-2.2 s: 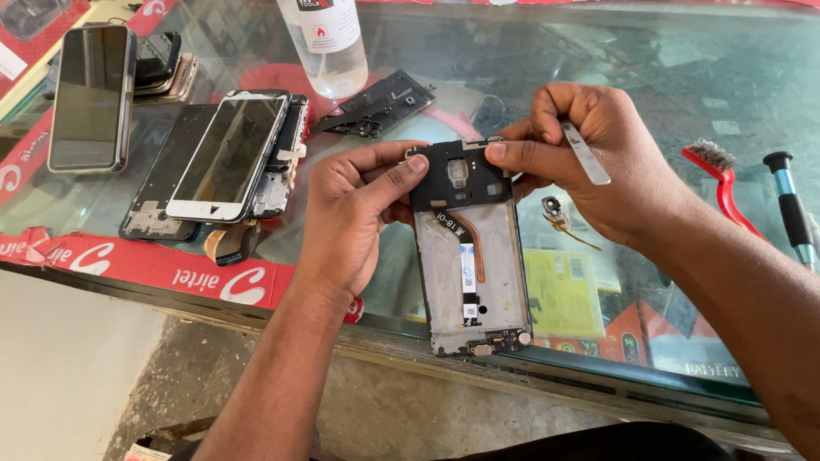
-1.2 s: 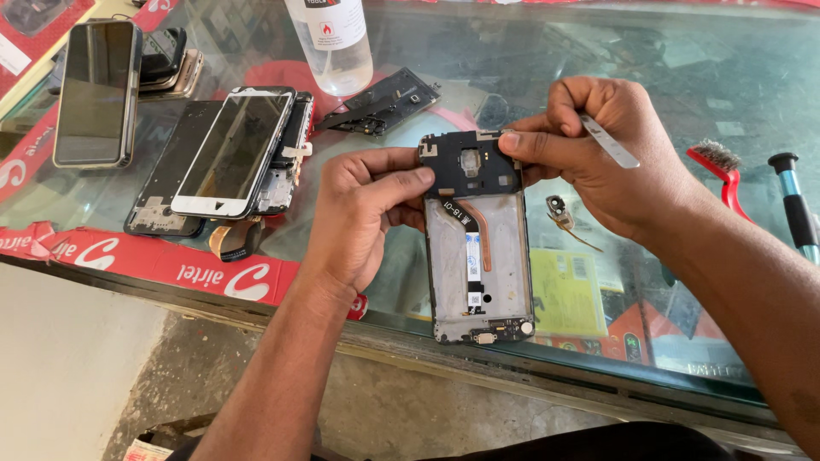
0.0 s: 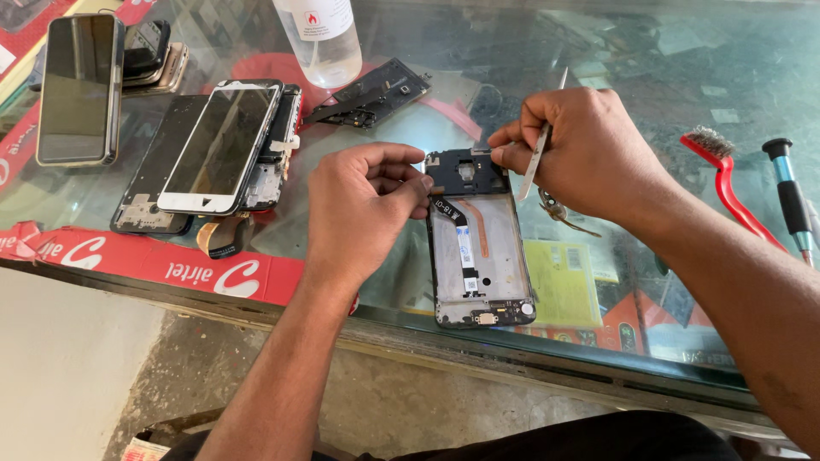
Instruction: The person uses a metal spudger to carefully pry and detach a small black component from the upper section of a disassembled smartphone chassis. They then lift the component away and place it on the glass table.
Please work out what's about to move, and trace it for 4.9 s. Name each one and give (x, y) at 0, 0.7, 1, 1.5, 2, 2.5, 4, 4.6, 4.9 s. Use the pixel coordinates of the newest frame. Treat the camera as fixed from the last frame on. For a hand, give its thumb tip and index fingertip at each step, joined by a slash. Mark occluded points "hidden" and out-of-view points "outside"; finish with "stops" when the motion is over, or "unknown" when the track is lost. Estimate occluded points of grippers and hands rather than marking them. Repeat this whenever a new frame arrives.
metal tweezers: (543, 134) (533, 143) (534, 139) (535, 139) (541, 134) (535, 137) (530, 153) (582, 115) (568, 151)
left hand: (426, 181)/(425, 159) (455, 328)/(430, 260) (448, 316)/(423, 261) (445, 315)/(430, 265) (427, 188)/(419, 166) (431, 165)/(425, 144) (435, 172)/(430, 157) (431, 166)/(431, 156) (428, 161)/(431, 152)
right hand: (504, 154)/(551, 157) (492, 162)/(547, 161) (495, 162)/(548, 161) (496, 164)/(547, 159) (507, 156)/(551, 153) (503, 158)/(547, 157) (493, 189)/(543, 169) (538, 150)/(605, 136) (536, 186)/(582, 175)

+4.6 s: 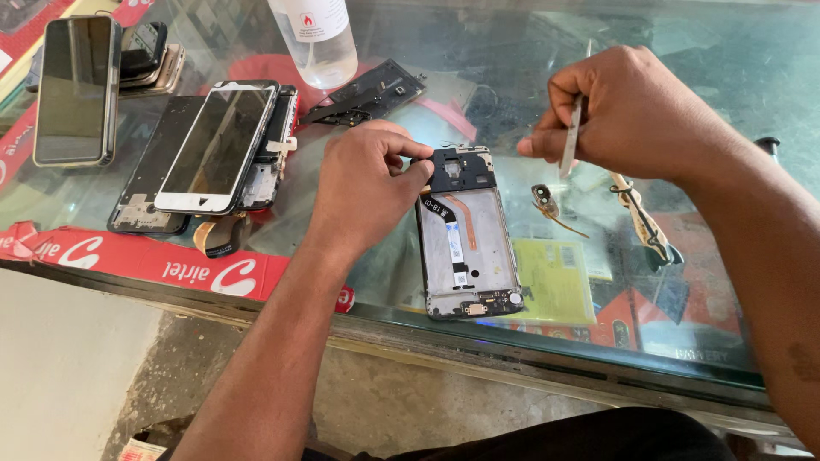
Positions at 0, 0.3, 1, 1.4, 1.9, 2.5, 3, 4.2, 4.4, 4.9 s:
metal tweezers: (575, 115) (562, 151) (590, 92) (579, 96) (558, 113) (553, 122) (554, 131) stops
oval camera lens cover with orange flex cable: (543, 199) (544, 206) (515, 149) (495, 145) (472, 152) (457, 148) (464, 154) (456, 145) (459, 149) (465, 157)
left hand: (427, 166)/(427, 156) (424, 161)/(427, 152) (418, 151)/(420, 131) (459, 173)/(456, 120) (480, 185)/(468, 121) (467, 181)/(450, 126) (473, 186)/(458, 129) (471, 179)/(451, 121) (472, 185)/(455, 124) (475, 190)/(462, 131)
right hand: (533, 150)/(598, 136) (531, 186)/(576, 175) (531, 137)/(582, 112) (514, 140)/(563, 111) (498, 141)/(545, 125) (494, 145)/(540, 140) (492, 158)/(546, 140) (496, 166)/(542, 142) (492, 154)/(545, 140) (491, 151)/(540, 137)

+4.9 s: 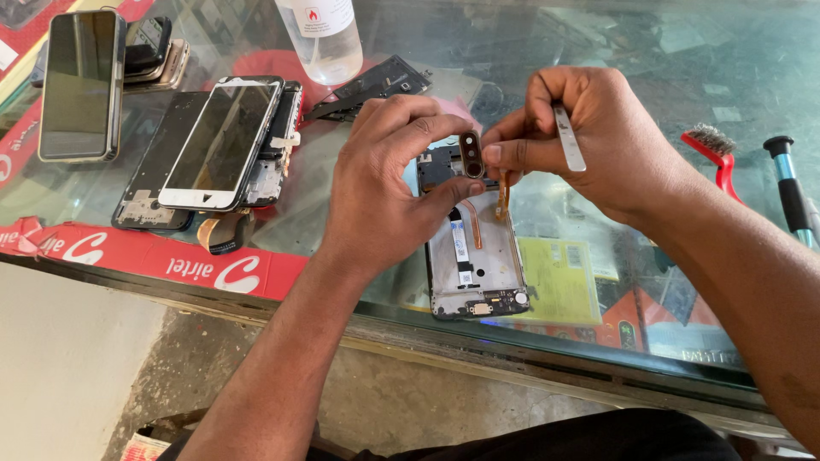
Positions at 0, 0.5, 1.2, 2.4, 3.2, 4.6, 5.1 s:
open smartphone chassis: (471, 232) (471, 232) (471, 232) (471, 232) (471, 232) (498, 221) (496, 222)
black cover plate with camera cutout: (455, 168) (455, 168) (461, 167) (458, 159) (474, 136) (473, 124) (472, 125)
metal tweezers: (565, 128) (576, 119) (570, 119) (584, 112) (575, 135) (545, 143) (543, 141)
oval camera lens cover with orange flex cable: (471, 155) (480, 142) (490, 157) (495, 157) (487, 177) (474, 159) (473, 159)
left hand: (481, 188)/(468, 128) (470, 183)/(455, 114) (441, 192)/(446, 152) (451, 169)/(452, 146) (455, 138)/(455, 134) (452, 131)/(448, 120) (450, 132)/(447, 122)
right hand: (497, 149)/(547, 135) (507, 144)/(556, 128) (514, 150)/(560, 131) (524, 149)/(567, 131) (517, 169)/(567, 153) (514, 170)/(550, 165) (511, 169)/(545, 168)

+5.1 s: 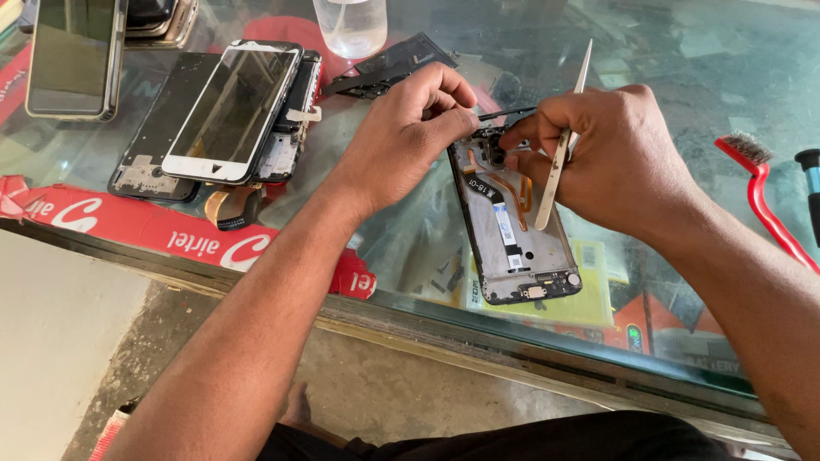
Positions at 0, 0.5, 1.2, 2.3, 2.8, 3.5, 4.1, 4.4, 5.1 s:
black cover plate with camera cutout: (497, 114) (497, 114) (489, 107) (491, 118) (489, 137) (490, 147) (489, 149) (489, 143) (493, 118)
metal tweezers: (564, 137) (571, 134) (567, 137) (560, 141) (606, 106) (585, 117) (579, 121) (585, 118) (572, 132)
left hand: (471, 120)/(466, 109) (470, 119)/(462, 113) (464, 123)/(456, 106) (464, 130)/(457, 111) (475, 161)/(470, 117) (479, 176)/(473, 143) (481, 178)/(476, 147) (476, 174)/(471, 135) (479, 150)/(468, 111)
right hand: (528, 164)/(564, 165) (538, 157)/(577, 160) (520, 170)/(576, 163) (515, 172)/(573, 169) (564, 125)/(614, 133) (547, 138)/(595, 143) (540, 139)/(593, 146) (551, 138)/(600, 143) (527, 173)/(585, 156)

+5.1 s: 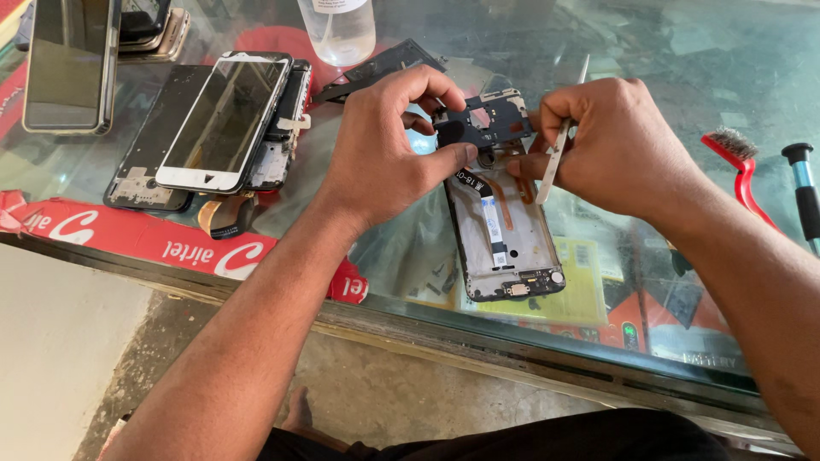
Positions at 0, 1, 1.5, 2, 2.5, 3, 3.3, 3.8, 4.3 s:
black cover plate with camera cutout: (483, 120) (480, 145) (481, 148) (480, 148) (478, 149) (481, 141) (482, 135) (478, 146) (478, 148)
metal tweezers: (562, 132) (618, 82) (593, 93) (587, 99) (589, 97) (583, 97) (581, 99) stops
oval camera lens cover with orange flex cable: (487, 156) (543, 119) (533, 122) (526, 123) stops
left hand: (470, 152)/(458, 114) (471, 171)/(469, 143) (449, 149)/(461, 141) (449, 161)/(454, 141) (437, 172)/(453, 143) (449, 161)/(453, 139) (446, 153)/(457, 120) (449, 161)/(461, 139) (442, 170)/(459, 136)
right hand: (520, 174)/(577, 155) (565, 106)/(606, 100) (551, 118)/(578, 108) stops

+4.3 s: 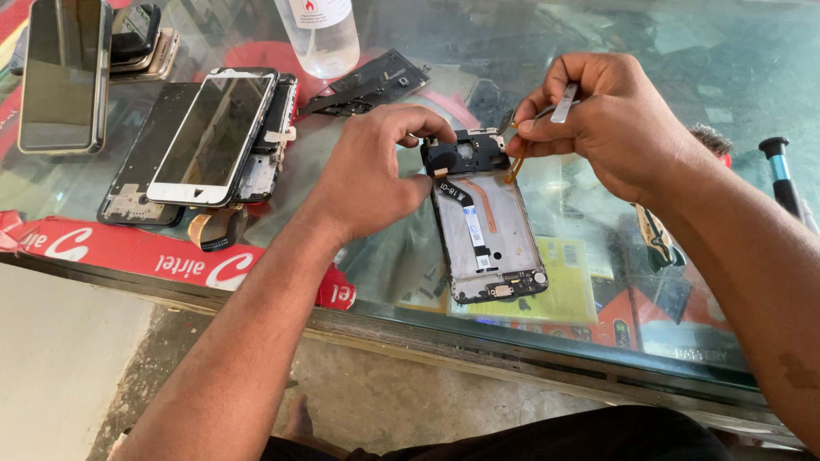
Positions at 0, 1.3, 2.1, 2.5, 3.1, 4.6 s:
open smartphone chassis: (484, 216) (484, 216) (475, 226) (476, 233) stops
black cover plate with camera cutout: (465, 152) (472, 156) (467, 160) (466, 166) stops
metal tweezers: (562, 104) (560, 95) (549, 67) (545, 66) (552, 115) (528, 135)
oval camera lens cover with orange flex cable: (506, 123) (513, 126) (509, 105) (506, 99) (484, 143) (473, 171)
left hand: (431, 175)/(447, 142) (462, 174)/(461, 162) (459, 180)/(470, 139) (459, 186)/(468, 154) (431, 150)/(463, 113) (451, 160)/(469, 148)
right hand: (534, 120)/(556, 111) (537, 118)/(557, 106) (529, 95)/(544, 80) (527, 95)/(544, 73) (511, 151)/(547, 132) (494, 179)/(534, 163)

